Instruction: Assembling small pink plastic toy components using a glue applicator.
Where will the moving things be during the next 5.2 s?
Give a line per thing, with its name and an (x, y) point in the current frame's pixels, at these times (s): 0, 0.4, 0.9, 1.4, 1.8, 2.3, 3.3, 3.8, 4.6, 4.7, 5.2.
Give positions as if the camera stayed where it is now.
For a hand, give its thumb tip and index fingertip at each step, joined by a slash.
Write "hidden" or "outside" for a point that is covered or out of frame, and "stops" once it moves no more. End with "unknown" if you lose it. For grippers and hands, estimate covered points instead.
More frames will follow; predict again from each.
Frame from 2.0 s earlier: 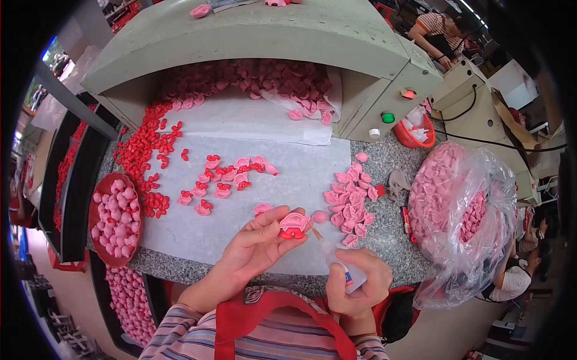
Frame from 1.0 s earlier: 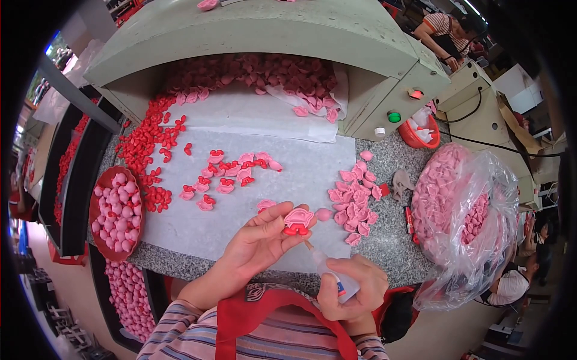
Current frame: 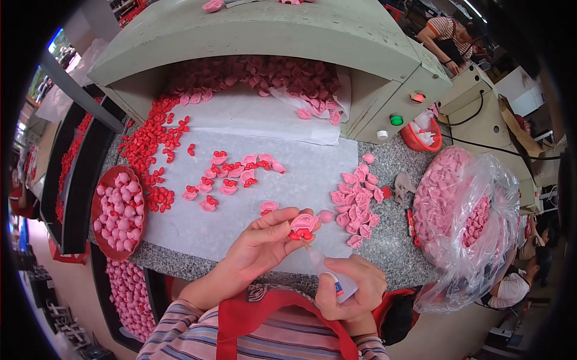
clear glue bottle with nozzle: (375, 258) (397, 244) (349, 280) (345, 279) (398, 245) (392, 225) (343, 261) (341, 266) (341, 274) (340, 276) (325, 278)
pink toy half-shell with red feet: (301, 222) (299, 220) (316, 232) (315, 233) (310, 227) (305, 228) (308, 229) (309, 233) (312, 239) (312, 239) (304, 238)

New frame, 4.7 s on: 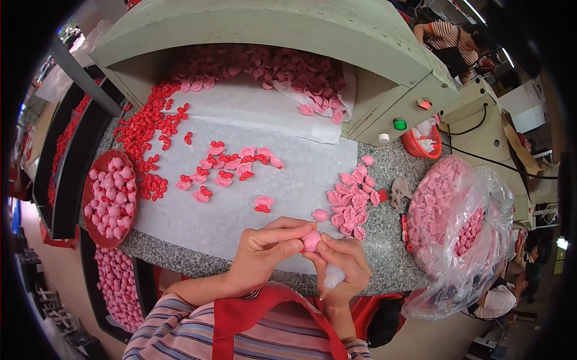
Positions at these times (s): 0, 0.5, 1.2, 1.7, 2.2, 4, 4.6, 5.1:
clear glue bottle with nozzle: (333, 277) (318, 279) (333, 267) (333, 254) (321, 255) (325, 236) (338, 237) (329, 235)
pink toy half-shell with red feet: (307, 238) (299, 236) (298, 246) (296, 248) (298, 227) (298, 207) (302, 218) (305, 224)
plain pink toy half-shell: (312, 241) (304, 237) (303, 249) (300, 249) (293, 222) (297, 213) (299, 224) (301, 229)
left hand: (298, 246)/(309, 228) (295, 248)/(302, 226) (288, 249)/(301, 232) (297, 265)/(302, 231) (293, 236)/(301, 211) (286, 209)/(300, 200) (291, 227)/(298, 200) (289, 232)/(293, 216)
right hand: (305, 252)/(320, 243) (298, 250)/(311, 243) (294, 264)/(313, 241) (299, 260)/(309, 239) (291, 247)/(313, 228) (299, 224)/(309, 218) (306, 229)/(313, 219) (309, 232)/(310, 224)

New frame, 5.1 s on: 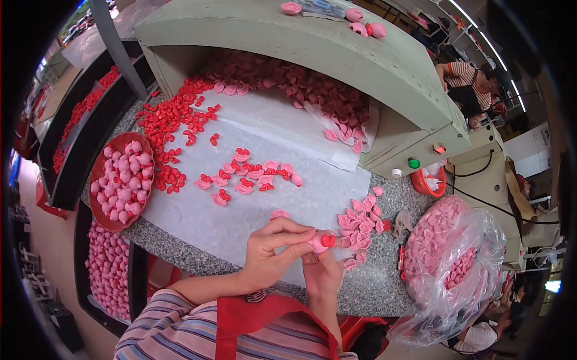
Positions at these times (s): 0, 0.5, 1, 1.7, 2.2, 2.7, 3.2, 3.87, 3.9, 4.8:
clear glue bottle with nozzle: (341, 254) (320, 244) (300, 254) (315, 212) (343, 235) (343, 291) (333, 289) (332, 291) (332, 291) (338, 288)
pink toy half-shell with red feet: (322, 241) (293, 229) (271, 237) hidden hidden hidden hidden hidden hidden hidden
plain pink toy half-shell: (317, 246) (287, 233) (268, 241) hidden hidden hidden hidden hidden hidden hidden
pink toy half-shell with red feet: (279, 214) (279, 214) (279, 214) (289, 218) (307, 232) (311, 239) (309, 240) stops
left hand: (306, 247)/(312, 233) (284, 234)/(286, 218) (269, 248)/(271, 230) (262, 207)/(263, 195) (294, 219)/(310, 218) (297, 225)/(314, 223) (294, 227)/(313, 223) (296, 231)/(315, 228) stops
right hand: (324, 249)/(325, 242) (296, 239)/(302, 232) (275, 247)/(282, 243) (300, 213)/(302, 212) (325, 233)/(336, 220) (330, 284)/(350, 274) (319, 280)/(335, 271) (320, 284)/(333, 272) (320, 284)/(333, 272) (325, 279)/(341, 270)

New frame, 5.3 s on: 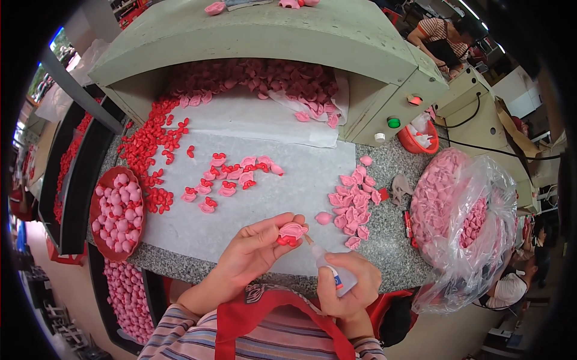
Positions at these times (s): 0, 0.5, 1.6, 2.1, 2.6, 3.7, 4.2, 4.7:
clear glue bottle with nozzle: (336, 272) (338, 271) (324, 273) (323, 279) (323, 277) hidden (321, 280) (318, 280)
pink toy half-shell with red feet: (291, 234) (287, 230) (283, 225) (281, 224) hidden (286, 230) stops
left hand: (274, 228)/(293, 214) (267, 222)/(288, 211) (264, 221)/(281, 208) (261, 218)/(280, 206) unknown
right hand: (323, 264)/(336, 254) (327, 263)/(338, 252) (313, 265)/(324, 254) stops

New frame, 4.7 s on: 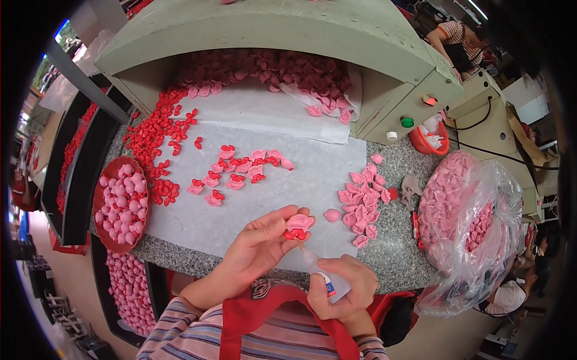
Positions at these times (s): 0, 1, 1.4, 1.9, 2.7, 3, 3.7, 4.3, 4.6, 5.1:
clear glue bottle with nozzle: (328, 280) (328, 279) (328, 279) (405, 248) (383, 236) (326, 256) (339, 258) (339, 264) (338, 268) (341, 275)
pink toy half-shell with red feet: (298, 226) (299, 227) (304, 231) (311, 237) (283, 213) (268, 203) (303, 229) (305, 234) (307, 236) (312, 238)
plain pink toy half-shell: hidden hidden hidden hidden (366, 226) (310, 235) (312, 234) (313, 238) (314, 240) (319, 241)
right hand: (316, 271)/(327, 259) (316, 270)/(327, 258) (316, 270)/(327, 259) (392, 243)/(399, 235) (368, 229)/(372, 225) (316, 246)/(316, 237) (310, 244)/(320, 227) (309, 249)/(321, 235) (308, 250)/(322, 238) (313, 249)/(325, 240)

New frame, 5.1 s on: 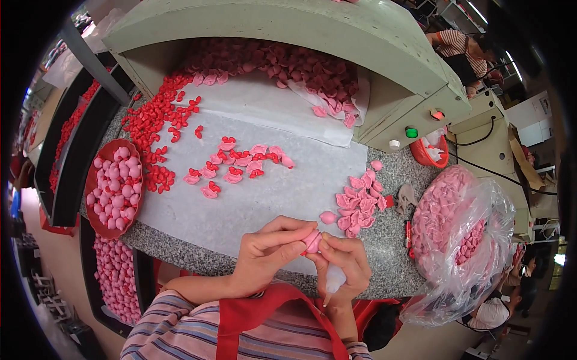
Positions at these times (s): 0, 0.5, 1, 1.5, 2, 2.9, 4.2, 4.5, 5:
clear glue bottle with nozzle: (334, 279) (336, 282) (336, 281) (328, 284) (335, 276) (339, 263) (343, 245) (343, 245) (340, 237)
left hand: (299, 246)/(312, 229) (299, 247)/(312, 230) (298, 246)/(311, 230) (300, 250)/(312, 228) (296, 252)/(308, 230) (300, 249)/(309, 235) (319, 252)/(321, 237) (313, 247)/(315, 232) (318, 245)/(313, 216)
right hand: (308, 250)/(321, 243) (311, 255)/(324, 244) (309, 257)/(323, 244) (308, 253)/(319, 244) (302, 257)/(318, 242) (302, 258)/(317, 239) (324, 246)/(321, 235) (322, 243)/(324, 225) (326, 233)/(323, 231)

